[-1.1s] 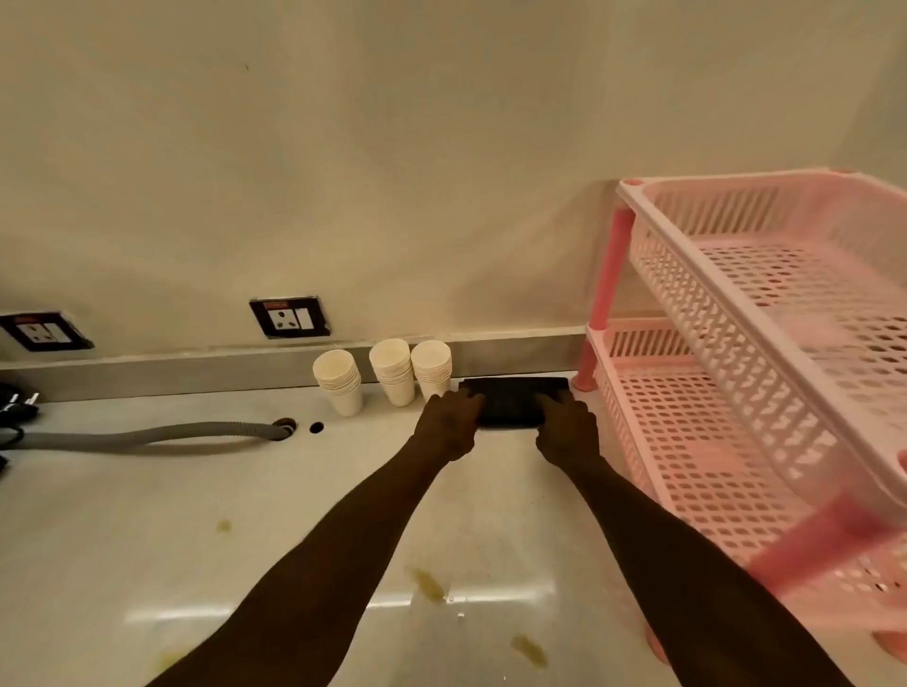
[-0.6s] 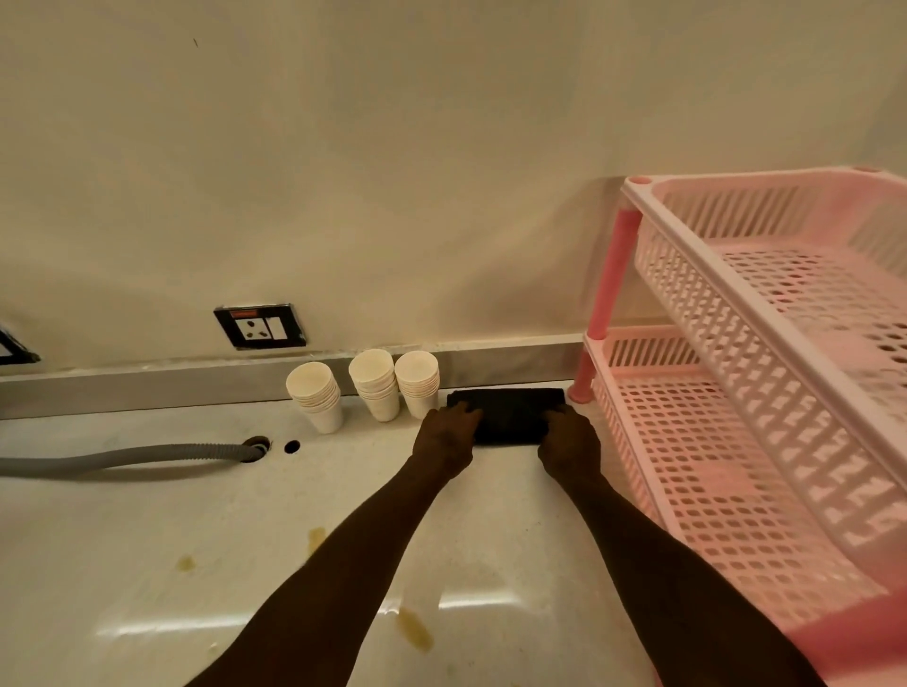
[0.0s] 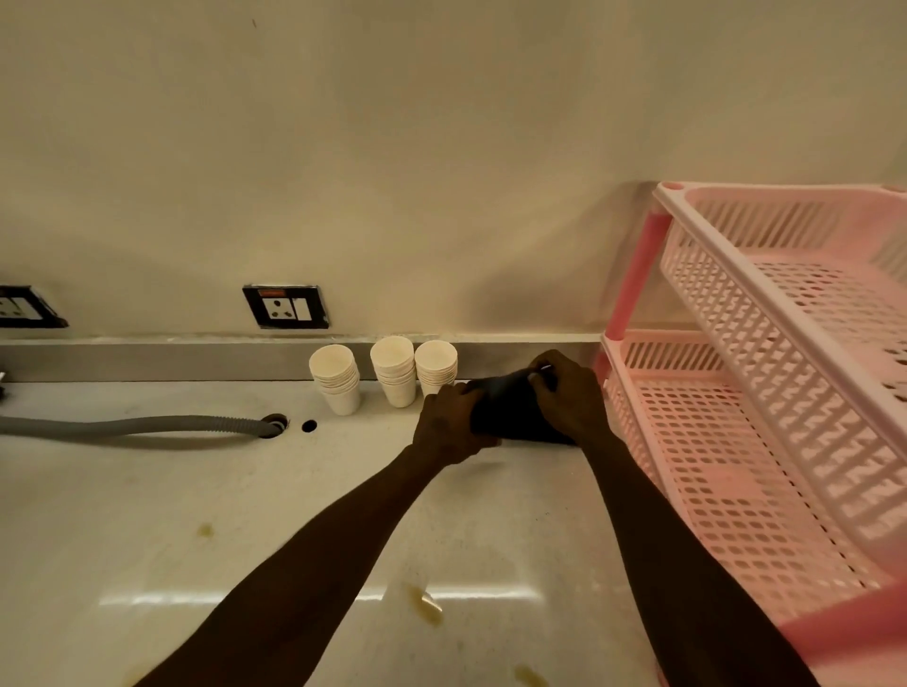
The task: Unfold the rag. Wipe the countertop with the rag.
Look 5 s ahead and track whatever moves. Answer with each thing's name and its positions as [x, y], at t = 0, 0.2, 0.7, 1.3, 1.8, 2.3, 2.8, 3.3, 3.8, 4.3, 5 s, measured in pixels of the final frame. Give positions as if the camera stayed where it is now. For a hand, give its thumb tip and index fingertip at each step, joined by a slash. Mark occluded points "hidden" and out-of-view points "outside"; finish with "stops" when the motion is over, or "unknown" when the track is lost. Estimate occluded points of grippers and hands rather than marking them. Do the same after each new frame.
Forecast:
dark gray rag: [516, 405] [521, 427] [424, 431] [406, 582] [426, 576] [533, 658] outside [467, 669] [376, 651] outside outside
left hand: [498, 437]/[487, 398] [463, 417]/[470, 405] [358, 393]/[372, 382] [365, 665]/[374, 630] outside outside outside outside outside outside outside/[9, 678]
right hand: [533, 374]/[531, 368] [538, 372]/[531, 365] [477, 400]/[467, 391] [424, 582]/[435, 572] [379, 587]/[394, 530] [501, 656]/[493, 602] outside [411, 654]/[455, 594] [339, 644]/[362, 592] outside outside

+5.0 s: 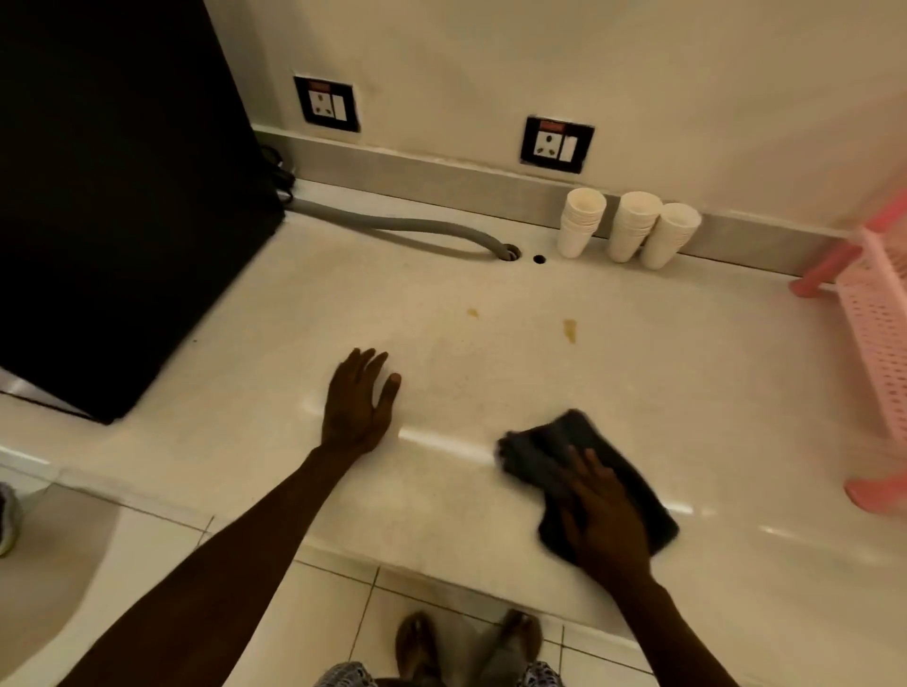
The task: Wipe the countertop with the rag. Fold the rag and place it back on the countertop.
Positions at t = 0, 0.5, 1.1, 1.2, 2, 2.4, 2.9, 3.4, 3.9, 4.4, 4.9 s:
dark gray rag: [588, 486] [625, 366] [494, 312] [474, 325] [501, 380] [475, 495] [489, 497] [528, 495] [587, 407] [610, 453] [698, 382]
left hand: [394, 378]/[383, 357] [421, 363]/[404, 335] [427, 361]/[401, 329] [420, 357]/[394, 325] [417, 357]/[394, 326] [414, 360]/[396, 330] [498, 428]/[521, 388] [528, 423]/[554, 410] [567, 325]/[566, 326] [582, 427]/[578, 400] [628, 369]/[628, 363]
right hand: [557, 501]/[559, 464] [600, 351]/[613, 336] [466, 315]/[469, 293] [447, 335]/[446, 307] [472, 388]/[473, 356] [445, 507]/[439, 476] [522, 422]/[489, 426] [578, 383]/[512, 418] [633, 453]/[633, 433] [654, 467]/[661, 425] [772, 395]/[789, 356]

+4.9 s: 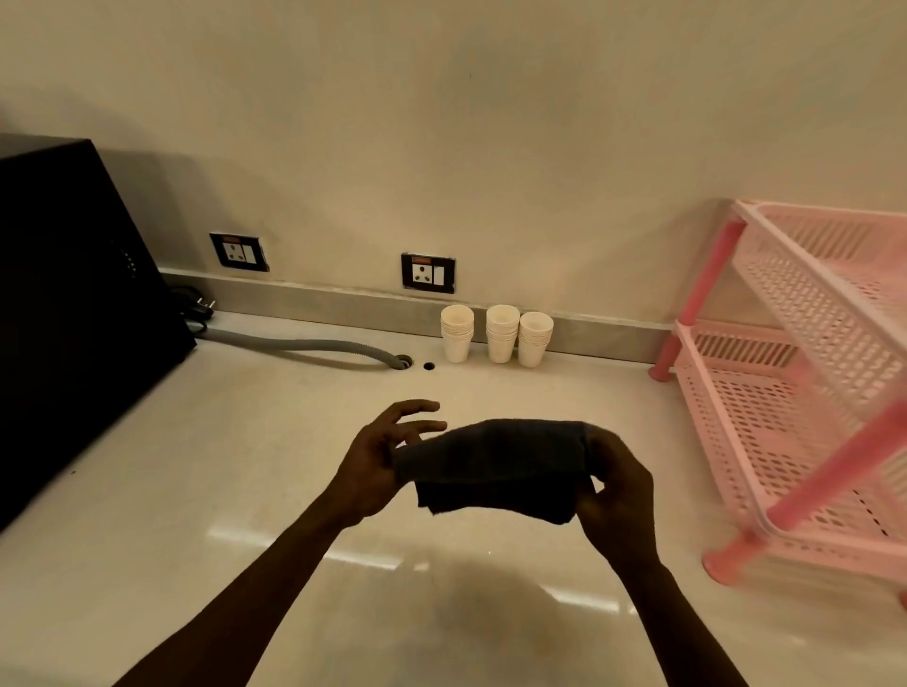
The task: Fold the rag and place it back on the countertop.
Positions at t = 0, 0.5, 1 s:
dark gray rag: [499, 467] [499, 470] [559, 461]
left hand: [436, 461]/[435, 456] [418, 436]/[451, 411] [490, 430]/[511, 427]
right hand: [571, 473]/[566, 437] [575, 456]/[570, 440] [626, 453]/[615, 435]

